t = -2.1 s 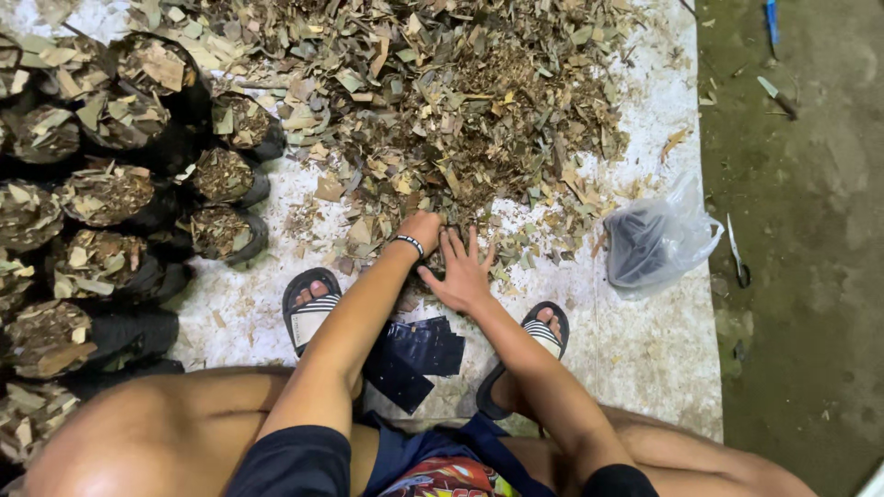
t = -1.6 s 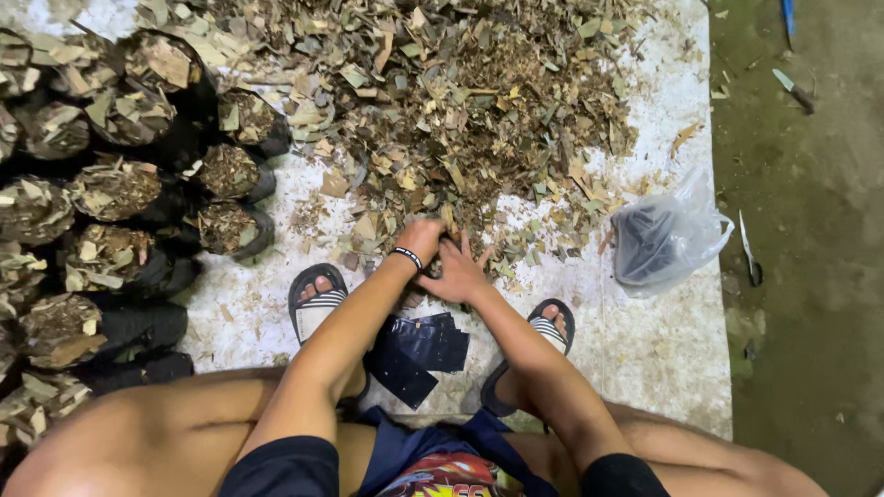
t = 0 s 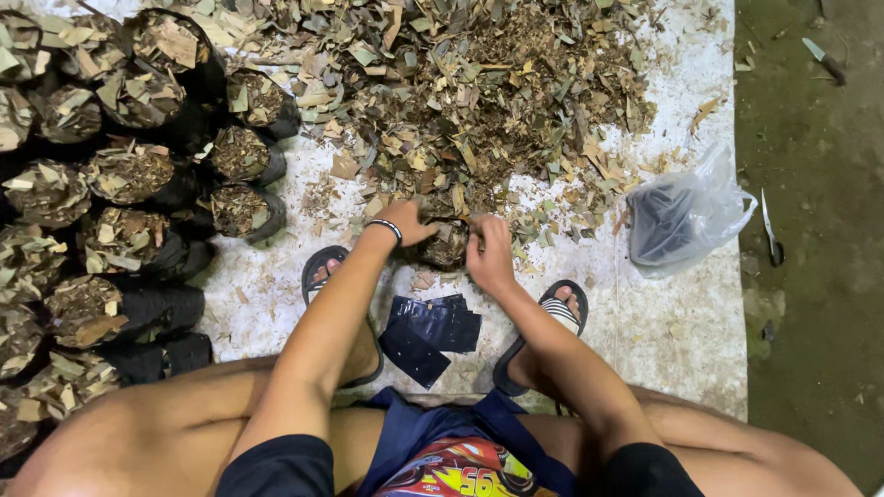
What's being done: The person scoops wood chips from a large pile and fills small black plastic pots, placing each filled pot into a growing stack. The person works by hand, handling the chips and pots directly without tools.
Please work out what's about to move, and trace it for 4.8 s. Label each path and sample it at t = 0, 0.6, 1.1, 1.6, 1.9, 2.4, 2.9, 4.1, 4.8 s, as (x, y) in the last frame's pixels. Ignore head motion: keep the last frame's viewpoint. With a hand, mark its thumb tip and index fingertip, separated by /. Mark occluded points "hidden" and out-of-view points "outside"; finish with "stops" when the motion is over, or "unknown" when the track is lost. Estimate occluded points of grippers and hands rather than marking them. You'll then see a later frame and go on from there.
small black plastic pot: (445, 243) (442, 248) (427, 248) (426, 248) (431, 244) (423, 247) (430, 243) (443, 239) (443, 238)
left hand: (434, 229)/(416, 203) (444, 221)/(450, 218) (426, 230)/(411, 220) (428, 226)/(418, 223) (395, 208)/(400, 199) (419, 235)/(409, 230) (432, 220)/(429, 218) (427, 226)/(432, 207) (430, 226)/(435, 205)
right hand: (475, 237)/(473, 219) (424, 257)/(452, 228) (440, 261)/(434, 228) (427, 276)/(435, 235) (446, 248)/(434, 228) (431, 264)/(426, 232) (430, 263)/(437, 231) (502, 204)/(502, 191) (507, 215)/(530, 203)

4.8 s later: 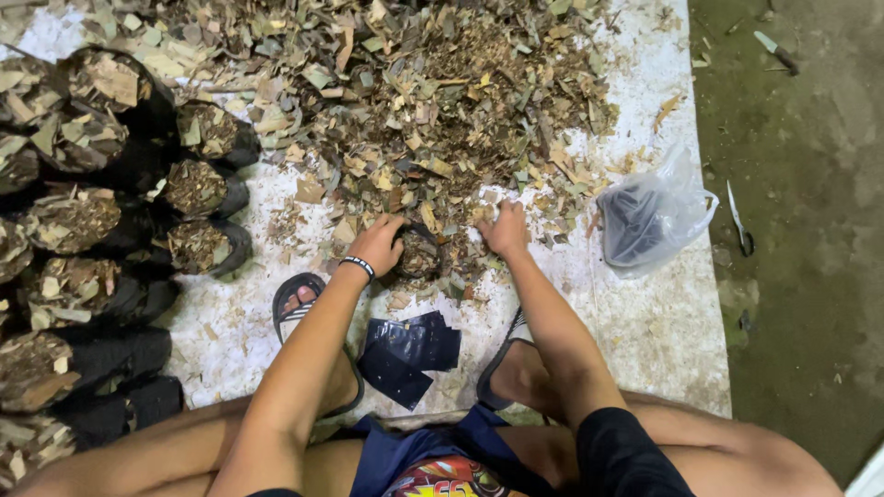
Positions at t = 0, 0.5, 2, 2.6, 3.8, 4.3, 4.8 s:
right hand: (479, 223)/(502, 210) (548, 184)/(547, 178) (448, 262)/(469, 215) (443, 246)/(424, 195) (447, 225)/(457, 182) (467, 232)/(453, 214) (428, 215)/(427, 211)

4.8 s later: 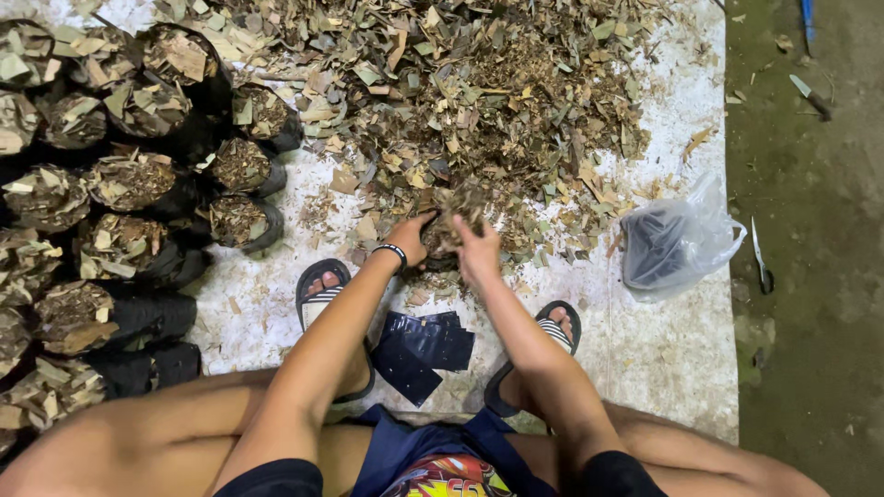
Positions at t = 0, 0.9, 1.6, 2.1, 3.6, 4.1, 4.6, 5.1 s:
left hand: (422, 255)/(432, 214) (420, 248)/(434, 212) (416, 248)/(432, 215) (416, 251)/(440, 220) (410, 238)/(411, 234) (423, 235)/(401, 249) (426, 249)/(406, 258) (436, 253)/(444, 249)
right hand: (456, 219)/(455, 216) (442, 259)/(428, 242) (447, 258)/(426, 240) (439, 256)/(441, 255) (460, 254)/(430, 234) (458, 236)/(468, 239) (476, 248)/(480, 226) (463, 251)/(462, 237)

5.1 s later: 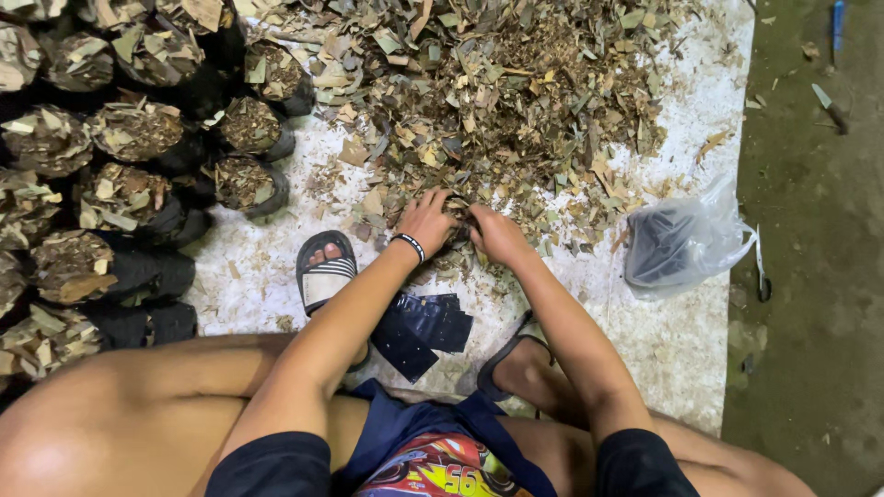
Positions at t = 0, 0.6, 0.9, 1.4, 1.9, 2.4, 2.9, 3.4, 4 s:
small black plastic pot: (454, 228) (449, 233) (449, 230) (448, 229) (436, 233) (440, 224) (445, 229) stops
left hand: (446, 231)/(454, 227) (448, 228)/(447, 218) (445, 226)/(440, 222) (438, 214)/(431, 189) (434, 214)/(424, 197) (429, 216)/(423, 201) (429, 210)/(426, 182) (442, 210)/(425, 201) (428, 203)/(427, 194)
right hand: (474, 230)/(474, 216) (470, 220)/(483, 218) (466, 237)/(470, 237) (471, 219)/(470, 218) (450, 240)/(442, 224) (447, 244)/(440, 216) (462, 209)/(505, 157) (504, 211)/(503, 184) (497, 246)/(493, 202)

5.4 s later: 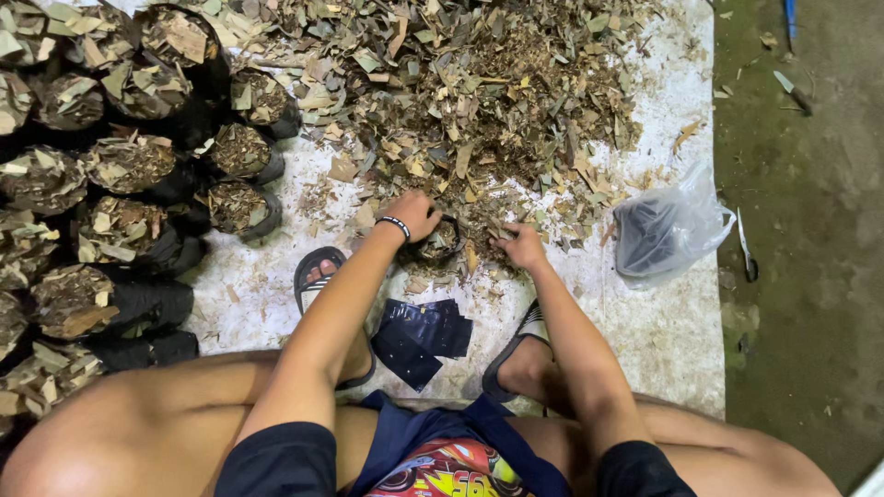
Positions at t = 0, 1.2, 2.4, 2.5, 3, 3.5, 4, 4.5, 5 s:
small black plastic pot: (437, 240) (435, 242) (433, 246) (434, 249) (434, 242) (423, 248) (420, 250) (426, 245) (440, 242)
left hand: (442, 213)/(431, 210) (433, 221)/(433, 208) (422, 212)/(423, 205) (422, 213)/(422, 206) (418, 217)/(423, 199) (421, 218)/(430, 207) (418, 226)/(425, 217) (424, 216)/(426, 206) (425, 232)/(417, 218)
right hand: (493, 242)/(500, 228) (471, 224)/(482, 199) (454, 246)/(448, 216) (458, 236)/(453, 220) (479, 225)/(470, 221) (401, 280)/(427, 234) (406, 271)/(424, 227) (434, 262)/(428, 231) (458, 228)/(461, 215)

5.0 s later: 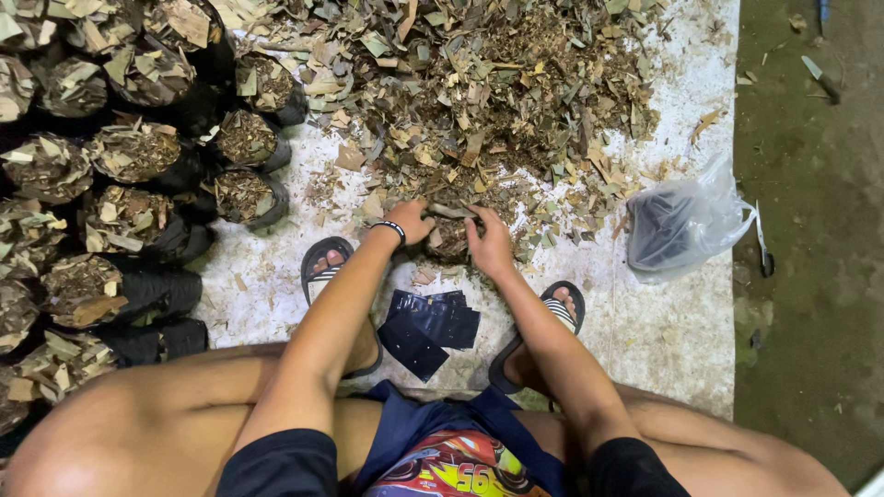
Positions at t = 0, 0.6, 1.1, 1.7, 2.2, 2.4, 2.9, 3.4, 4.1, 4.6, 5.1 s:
left hand: (432, 222)/(425, 207) (442, 210)/(441, 203) (439, 204)/(440, 201) (440, 206)/(442, 203) (439, 206)/(442, 205) (439, 206)/(439, 203) (427, 203)/(423, 215) (475, 207)/(467, 197) (459, 202)/(459, 195) (455, 203)/(458, 202) (446, 199)/(434, 197)
right hand: (467, 220)/(470, 207) (450, 243)/(457, 214) (430, 246)/(445, 215) (429, 247)/(448, 216) (425, 242)/(443, 213) (451, 239)/(451, 215) (470, 218)/(472, 205) (485, 248)/(483, 237) (457, 241)/(471, 209) (440, 242)/(457, 212) (465, 243)/(469, 219)

